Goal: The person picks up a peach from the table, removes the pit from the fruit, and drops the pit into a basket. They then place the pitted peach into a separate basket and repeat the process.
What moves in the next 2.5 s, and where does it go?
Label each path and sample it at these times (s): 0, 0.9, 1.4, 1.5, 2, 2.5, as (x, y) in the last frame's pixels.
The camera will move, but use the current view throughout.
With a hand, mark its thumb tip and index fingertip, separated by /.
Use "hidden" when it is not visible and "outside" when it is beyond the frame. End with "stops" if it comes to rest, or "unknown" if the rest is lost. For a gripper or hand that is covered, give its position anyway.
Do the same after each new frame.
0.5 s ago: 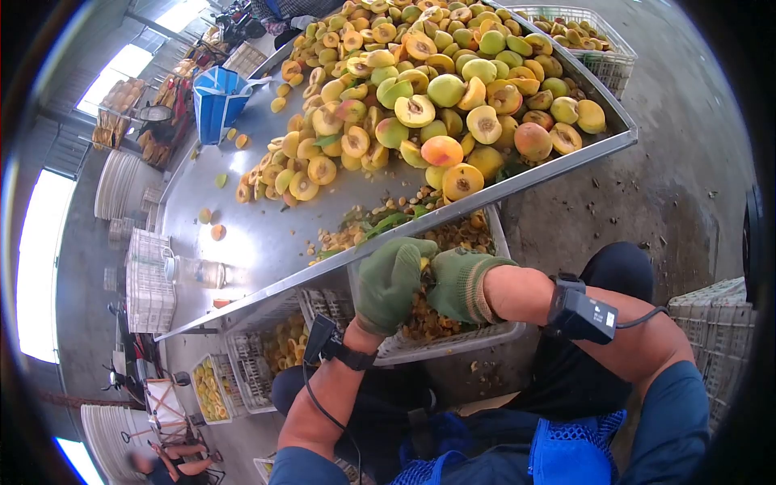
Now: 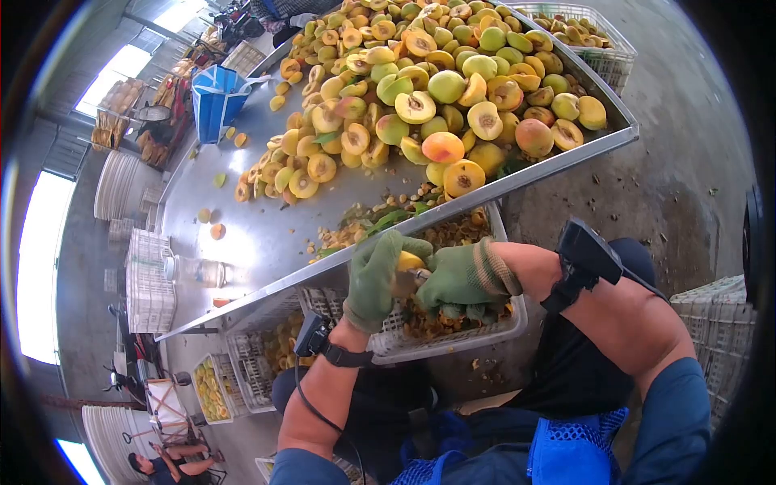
yellow peach half: (409, 269) (399, 281) (407, 279) (410, 282) (405, 281) (409, 289)
metal pitting tool: (422, 275) (416, 289) (419, 293) (421, 296) (414, 295) (420, 307)
left hand: (396, 236)/(424, 250) (401, 260)/(413, 250) (377, 245)/(414, 253) (373, 250)/(415, 253) (369, 247)/(417, 251) (374, 254)/(421, 261)
right hand: (424, 306)/(435, 313) (416, 310)/(419, 328) (403, 323)/(407, 342) (405, 326)/(407, 346) (405, 331)/(413, 339) (405, 336)/(409, 344)

